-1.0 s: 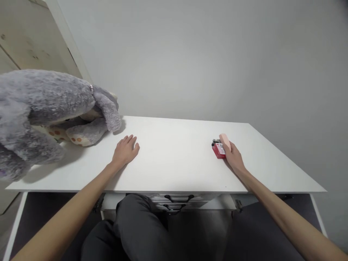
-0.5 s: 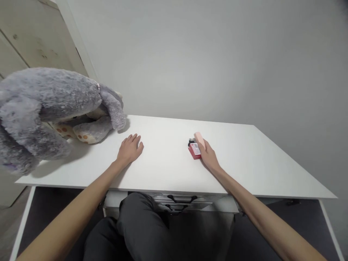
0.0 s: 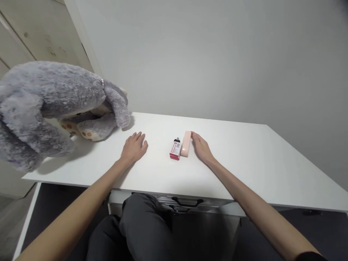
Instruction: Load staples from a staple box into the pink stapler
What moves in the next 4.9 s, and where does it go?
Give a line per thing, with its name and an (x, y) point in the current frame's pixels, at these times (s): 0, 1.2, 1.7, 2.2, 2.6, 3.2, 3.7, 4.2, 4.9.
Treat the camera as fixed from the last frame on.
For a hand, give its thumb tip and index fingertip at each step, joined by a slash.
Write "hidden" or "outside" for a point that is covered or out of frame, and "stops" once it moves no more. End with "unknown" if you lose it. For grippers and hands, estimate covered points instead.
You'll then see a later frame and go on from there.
red and white staple box: (176, 149) (176, 148) (161, 143) (144, 139) (150, 137) stops
red and white staple box: hidden (175, 153) (161, 150) (139, 141) (143, 141) stops
red and white staple box: hidden (174, 156) (160, 152) (134, 144) stops
black binder clip: (177, 141) (178, 141) (178, 141) (178, 141) (178, 141) (177, 141) (158, 134) (155, 132) (155, 132)
left hand: (145, 142)/(145, 136) (179, 161)/(176, 138) (166, 154)/(161, 139) (144, 146)/(132, 134) (145, 146)/(141, 137) (177, 148)/(182, 139) (163, 140)/(161, 129) (175, 146)/(173, 142) (178, 147)/(173, 148)
right hand: (194, 134)/(190, 132) (187, 132)/(183, 129) (188, 133)/(184, 129) (188, 133)/(184, 130) (188, 133)/(184, 130) (188, 133)/(183, 130) (182, 143)/(178, 133) (181, 144)/(178, 140) (182, 143)/(178, 141)

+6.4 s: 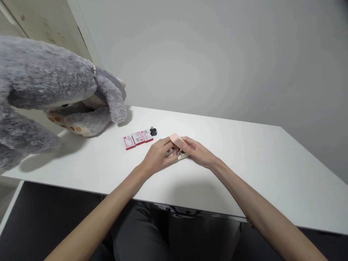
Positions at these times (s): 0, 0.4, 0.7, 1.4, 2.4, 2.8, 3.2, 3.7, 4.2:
pink stapler: (179, 146) (180, 146) (181, 141) (176, 135) (160, 127) stops
red and white staple box: (147, 136) (147, 136) (147, 136) (147, 136) (147, 136) (147, 136) (146, 136) (160, 146) (166, 150)
left hand: (174, 152)/(177, 152) (163, 137)/(161, 136) (153, 133)/(151, 136) (150, 134)/(148, 140) (158, 129)/(172, 134) (161, 133)/(163, 136) (151, 141)/(144, 128) (165, 153)/(157, 136) (163, 152)/(159, 140)
right hand: (182, 146)/(173, 142) (183, 142)/(176, 138) (185, 139)/(179, 135) (176, 137)/(176, 130) (162, 151)/(161, 143) (177, 135)/(176, 133) (185, 131)/(184, 130) (174, 140)/(171, 140) (174, 156)/(166, 155)

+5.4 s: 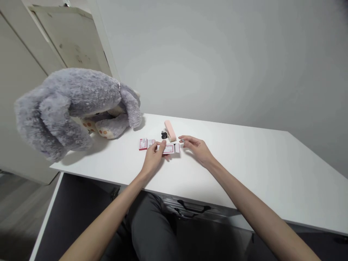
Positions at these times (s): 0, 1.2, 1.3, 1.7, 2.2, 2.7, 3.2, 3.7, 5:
red and white staple box: (169, 149) (170, 149) (171, 149) (171, 153) (170, 149) (160, 145) stops
left hand: (167, 140)/(167, 148) (168, 142)/(167, 144) (168, 143)/(168, 144) (171, 148)/(173, 145) (178, 155)/(167, 141) (161, 152)/(160, 135) (157, 150)/(162, 143) (159, 156)/(159, 162) (157, 156)/(161, 162)
right hand: (184, 142)/(180, 141) (178, 146)/(173, 144) (178, 146)/(173, 145) (174, 153)/(171, 149) (175, 150)/(175, 149) (182, 140)/(182, 141) (182, 141)/(182, 142) (185, 146)/(184, 147) (186, 147)/(186, 151)

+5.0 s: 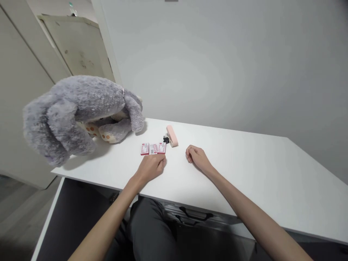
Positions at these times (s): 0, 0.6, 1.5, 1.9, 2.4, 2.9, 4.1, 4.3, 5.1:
pink stapler: (172, 136) (172, 136) (172, 136) (172, 136) (172, 136) (172, 136) (172, 136) (172, 136) (188, 143)
right hand: (189, 152)/(189, 156) (189, 152)/(188, 156) (189, 152)/(188, 156) (189, 152)/(188, 156) (189, 152)/(188, 156) (189, 152)/(188, 156) (183, 152)/(183, 150) (176, 149)/(180, 143) (191, 148)/(192, 147)

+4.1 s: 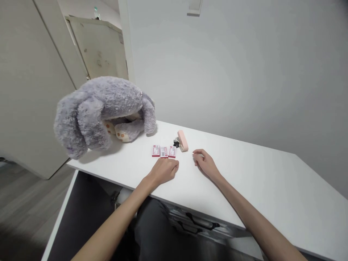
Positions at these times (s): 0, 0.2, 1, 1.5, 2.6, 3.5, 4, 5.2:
pink stapler: (183, 141) (183, 141) (199, 148) (200, 158) (207, 160) (212, 162) stops
red and white staple box: (172, 152) (172, 152) (172, 152) (172, 152) (172, 152) (172, 152) (174, 150) (196, 175)
left hand: (174, 167)/(174, 173) (174, 167)/(174, 173) (173, 167)/(174, 172) (188, 162)/(189, 158) (205, 167)/(200, 165) (201, 164)/(197, 158) (178, 154)/(176, 147) (193, 183)/(191, 169)
right hand: (194, 156)/(193, 155) (187, 152)/(190, 147) (201, 153)/(202, 152) (206, 164)/(203, 159) (207, 159)/(204, 158) (226, 152)/(227, 151) (228, 154)/(227, 152) (205, 176)/(201, 174)

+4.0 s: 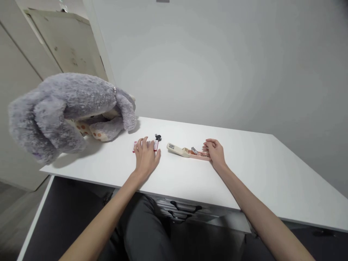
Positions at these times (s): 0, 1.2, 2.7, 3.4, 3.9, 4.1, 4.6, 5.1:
red and white staple box: (155, 146) (173, 167) (172, 167) (156, 150) (156, 149) (156, 149) hidden hidden
strip of metal staples: hidden hidden hidden (160, 175) (160, 173) (165, 172) (197, 144) (198, 147)
left hand: (158, 149)/(156, 142) (171, 176)/(169, 162) (166, 167)/(167, 173) (156, 161)/(159, 153) (156, 161)/(163, 153) (156, 160)/(161, 153) (164, 154)/(167, 143) (173, 153)/(173, 147)
right hand: (206, 143)/(206, 142) (180, 167)/(179, 166) (180, 169)/(181, 164) (175, 173)/(174, 170) (161, 175)/(160, 173) (166, 173)/(165, 172) (199, 145)/(199, 144) (202, 147)/(199, 148)

